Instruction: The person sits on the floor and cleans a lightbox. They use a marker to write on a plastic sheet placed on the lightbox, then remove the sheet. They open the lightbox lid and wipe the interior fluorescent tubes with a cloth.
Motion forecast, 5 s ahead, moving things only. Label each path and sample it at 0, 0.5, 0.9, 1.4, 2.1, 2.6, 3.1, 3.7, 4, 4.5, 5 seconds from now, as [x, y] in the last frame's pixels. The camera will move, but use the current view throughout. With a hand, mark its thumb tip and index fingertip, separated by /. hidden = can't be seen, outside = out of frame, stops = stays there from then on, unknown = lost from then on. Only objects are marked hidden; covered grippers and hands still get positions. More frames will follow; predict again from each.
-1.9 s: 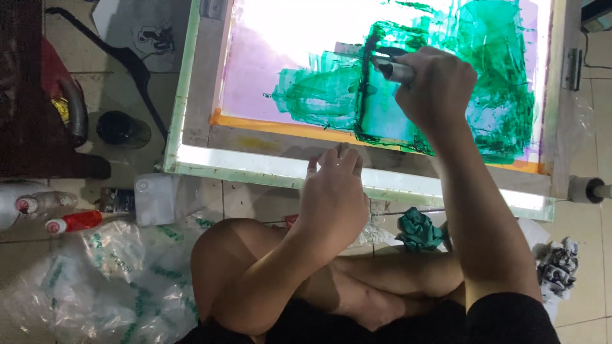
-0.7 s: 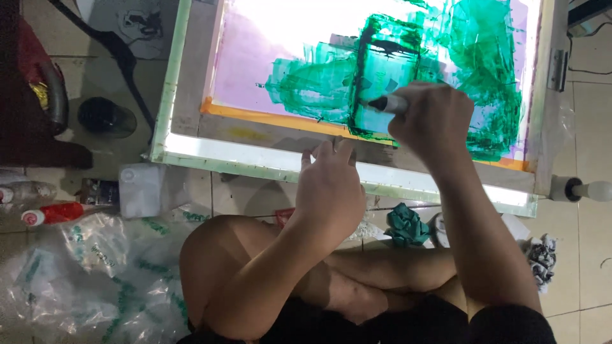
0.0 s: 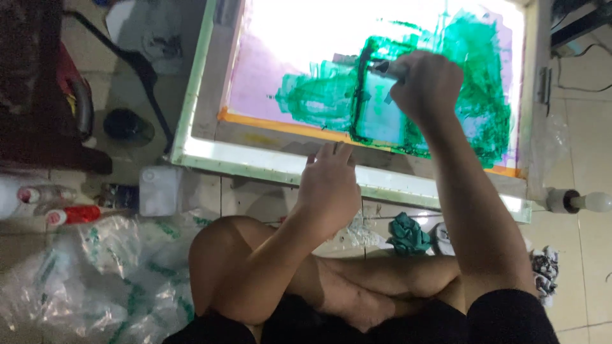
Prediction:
grey metal squeegee: [392, 69] [385, 150] [375, 133] [384, 79] [389, 152] [384, 141] [381, 117] [393, 72] [401, 119] [382, 145] [387, 91]
right hand: [406, 86]/[396, 72] [398, 164]/[384, 140] [387, 150]/[375, 127] [396, 94]/[381, 76] [407, 163]/[386, 140] [397, 157]/[383, 136] [395, 135]/[384, 117] [408, 83]/[394, 67] [414, 131]/[398, 110] [397, 154]/[381, 134] [402, 100]/[384, 87]

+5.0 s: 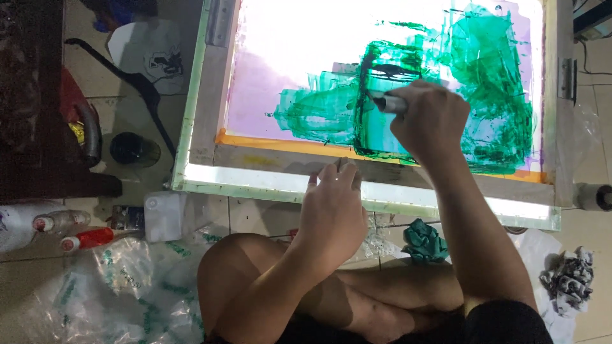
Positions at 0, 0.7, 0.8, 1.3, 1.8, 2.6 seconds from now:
grey metal squeegee: [390, 102] [408, 118] [400, 144] [389, 168] [389, 171] [403, 178]
wooden printing screen with green ink: [384, 76] [384, 76] [384, 76] [384, 76] [384, 76] [393, 61]
left hand: [359, 206]/[355, 187] [357, 203]/[355, 193] [357, 196]/[354, 190] [372, 191]/[401, 151] [364, 183]/[409, 152] [355, 184]/[416, 157]
right hand: [407, 110]/[386, 99] [419, 133]/[409, 114] [412, 160]/[398, 137] [392, 178]/[385, 159] [387, 178]/[392, 163] [404, 199]/[417, 161]

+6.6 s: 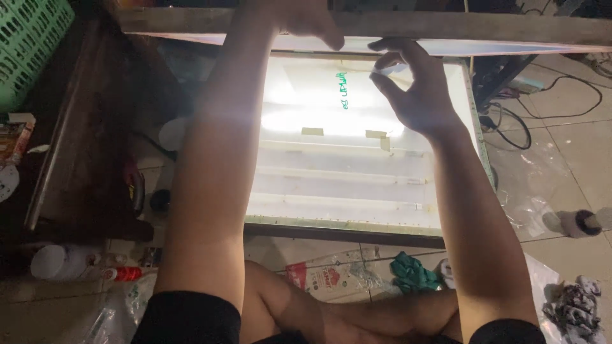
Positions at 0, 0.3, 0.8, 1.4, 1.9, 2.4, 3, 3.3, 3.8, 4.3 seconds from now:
wooden printing screen with green ink: [363, 29] [369, 39] [375, 101] [346, 137] [343, 142] [346, 159] stops
clear plastic bag with green lettering: [337, 88] [345, 102] [343, 182] [335, 259] [338, 268] [353, 278] [381, 326] [372, 326] [302, 313] [271, 280]
left hand: [336, 45]/[318, 32] [333, 64]/[327, 13] [324, 144]/[369, 54] [318, 205]/[344, 176] [320, 226]/[332, 188] [341, 299]/[345, 268] [364, 288]/[393, 280] [349, 297]/[390, 290] [271, 274]/[311, 266] [234, 252]/[270, 236]
right hand: [374, 76]/[373, 48] [378, 87]/[371, 62] [370, 161]/[362, 138] [362, 248]/[356, 230] [369, 264]/[366, 246] [382, 294]/[385, 275] [396, 334]/[393, 338] [388, 335]/[383, 337] [334, 335]/outside [310, 305]/[299, 304]

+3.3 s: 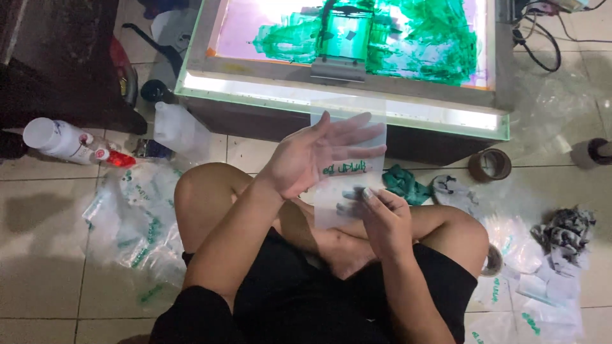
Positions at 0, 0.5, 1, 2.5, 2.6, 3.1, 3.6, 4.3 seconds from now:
clear plastic bag with green lettering: [347, 166] [285, 151] [261, 138] [106, 204] [91, 215] [130, 220] [141, 227] [148, 228]
left hand: [323, 111]/[369, 114] [246, 100]/[290, 98] [212, 88]/[252, 82] [39, 215]/[70, 192] [31, 237]/[53, 216] [84, 239]/[91, 229] [102, 237]/[94, 228] [37, 228]/[46, 223]
right hand: [365, 196]/[360, 197] [309, 178]/[303, 190] [292, 167]/[281, 167] [144, 193]/[145, 185] [123, 200]/[119, 193] [162, 193]/[160, 191] [176, 200]/[175, 199] [167, 205]/[167, 207]

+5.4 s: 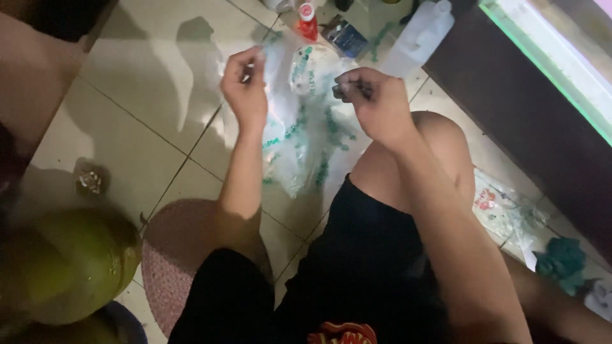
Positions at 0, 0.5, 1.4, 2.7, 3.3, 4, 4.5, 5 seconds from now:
blank clear plastic bag: hidden hidden hidden hidden outside outside outside [559, 235]
left hand: [260, 55]/[259, 50] [600, 187]/[601, 188] [521, 213]/[529, 207] outside outside outside outside [585, 238]/[590, 233]
right hand: [345, 85]/[339, 84] [548, 193]/[531, 198] [568, 254]/[569, 239] outside outside outside outside [574, 234]/[592, 216]

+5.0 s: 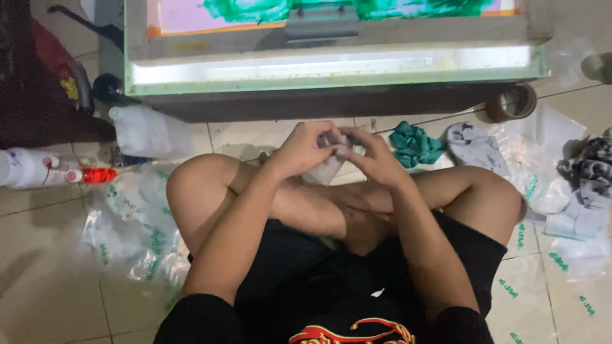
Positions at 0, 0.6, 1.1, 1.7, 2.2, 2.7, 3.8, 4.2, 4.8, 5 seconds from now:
grey metal squeegee: [322, 24] [322, 24] [322, 24] [322, 24] [322, 24] [322, 24] [322, 24] [322, 24] [324, 14] outside
blank clear plastic bag: [330, 161] [369, 122] [373, 118] [326, 108] [335, 100] [328, 101] [345, 106] [335, 123] [305, 110] [309, 108]
left hand: [341, 149]/[341, 143] [328, 108]/[327, 110] [321, 99]/[323, 109] [261, 86]/[253, 77] [302, 61]/outside [295, 54]/[270, 10] [326, 106]/[322, 105] [335, 118]/[339, 98] [297, 95]/[299, 98] [301, 90]/[299, 97]
right hand: [336, 151]/[336, 129] [407, 121]/[403, 119] [425, 110]/[418, 112] [383, 93]/[373, 99] [391, 80]/[385, 72] [389, 82]/[396, 74] [379, 96]/[374, 78] [352, 117]/[351, 119] [340, 29]/[323, 2] outside

